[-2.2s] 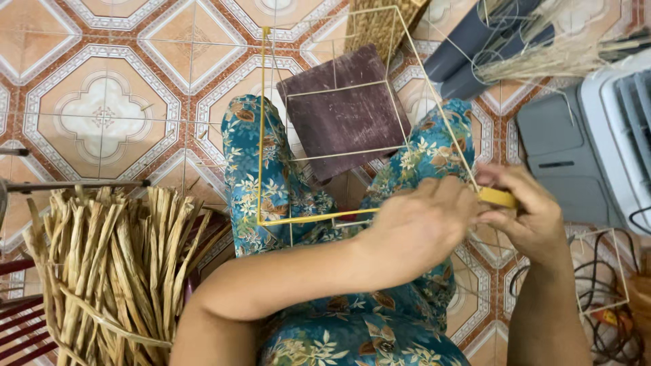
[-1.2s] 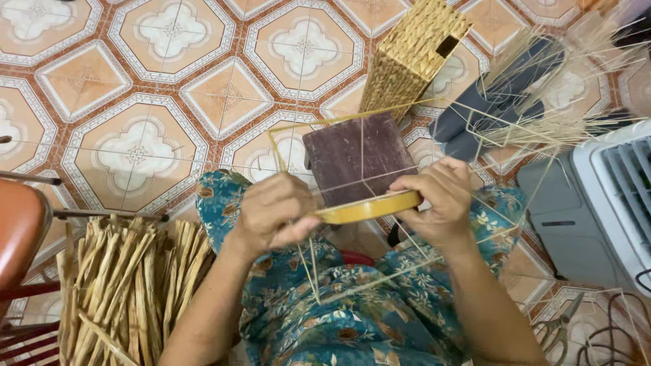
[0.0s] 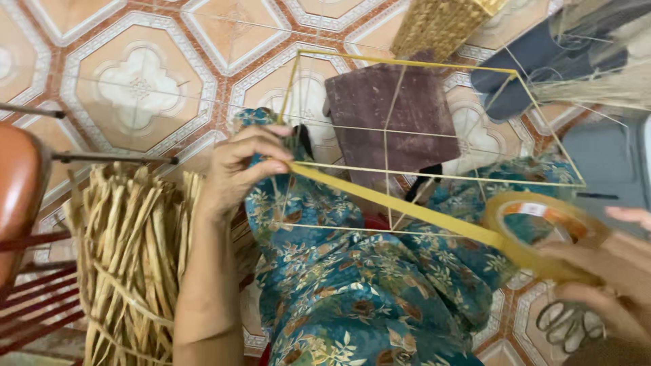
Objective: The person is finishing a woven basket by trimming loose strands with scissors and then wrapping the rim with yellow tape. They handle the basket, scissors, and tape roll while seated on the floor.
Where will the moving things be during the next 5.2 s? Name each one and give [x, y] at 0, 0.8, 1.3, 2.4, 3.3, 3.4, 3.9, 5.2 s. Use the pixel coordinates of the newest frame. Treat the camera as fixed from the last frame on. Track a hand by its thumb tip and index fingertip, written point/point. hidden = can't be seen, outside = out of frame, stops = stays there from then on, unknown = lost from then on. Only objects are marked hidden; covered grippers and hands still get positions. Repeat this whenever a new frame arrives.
rectangular wire basket frame: [402, 142] [412, 146] [411, 143] [401, 140] [396, 143] [392, 144] [398, 145] [435, 162]
yellow tape roll: [549, 236] [626, 192] [572, 171] [532, 186] [533, 190] [539, 202] [556, 254] [428, 294]
left hand: [286, 169]/[287, 156] [259, 150]/[258, 155] [274, 148]/[278, 146] [369, 168]/[357, 166] [527, 186]/[512, 183] [549, 196]/[533, 190] [534, 316]/[511, 287] [359, 253]/[364, 236]
right hand: [552, 293]/[541, 247] [606, 192]/[625, 186] [573, 177]/[559, 155] [545, 178]/[545, 176] [541, 182]/[540, 173] [548, 194]/[557, 169] [542, 280]/[575, 270] [427, 338]/[454, 318]

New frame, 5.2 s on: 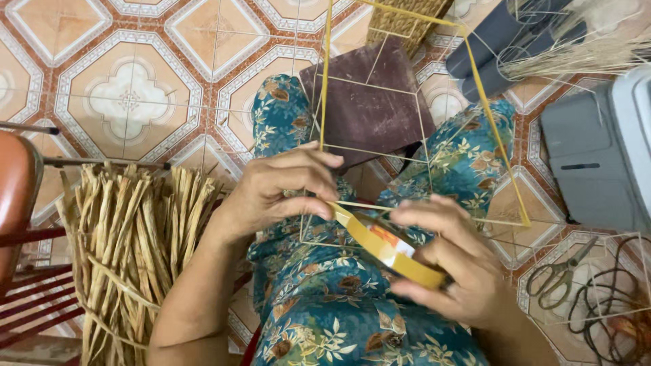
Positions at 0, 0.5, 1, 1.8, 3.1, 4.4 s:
rectangular wire basket frame: [392, 122] [401, 133] [403, 129] [402, 132] [427, 85] [421, 92]
yellow tape roll: [397, 252] [584, 271] [548, 226] [504, 212] [447, 165] [561, 168]
left hand: [327, 217]/[332, 200] [323, 201]/[325, 196] [312, 184]/[308, 182] [364, 198]/[343, 193] [374, 161]/[373, 191] [362, 154]/[359, 145]
right hand: [398, 294]/[423, 271] [555, 304]/[574, 282] [527, 248]/[551, 229] [487, 220]/[497, 211] [438, 195]/[468, 166] [555, 203]/[549, 141]

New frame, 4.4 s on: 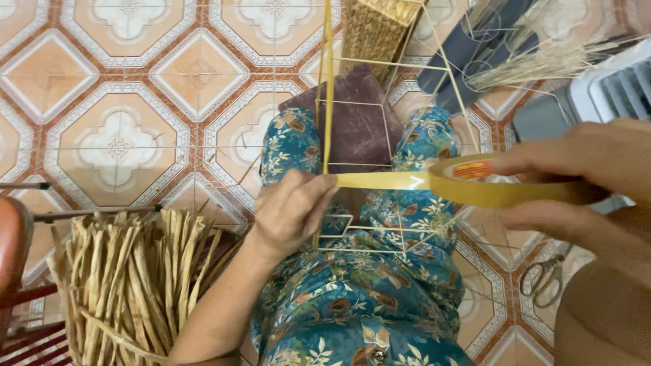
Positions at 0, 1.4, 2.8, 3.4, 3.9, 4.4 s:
rectangular wire basket frame: [381, 122] [395, 127] [354, 133] [355, 135] stops
yellow tape roll: [514, 181] [487, 186] [414, 197] [338, 212] [344, 201] [321, 214]
left hand: [336, 182]/[330, 175] [361, 192]/[360, 173] [349, 197]/[362, 196] [283, 216]/[295, 238] [291, 208]/[279, 205] [305, 212]/[285, 204]
right hand: [513, 214]/[500, 157] [465, 201]/[477, 181] [417, 213]/[430, 199] [355, 239]/[352, 218] [350, 224]/[359, 201] [324, 243]/[314, 190]

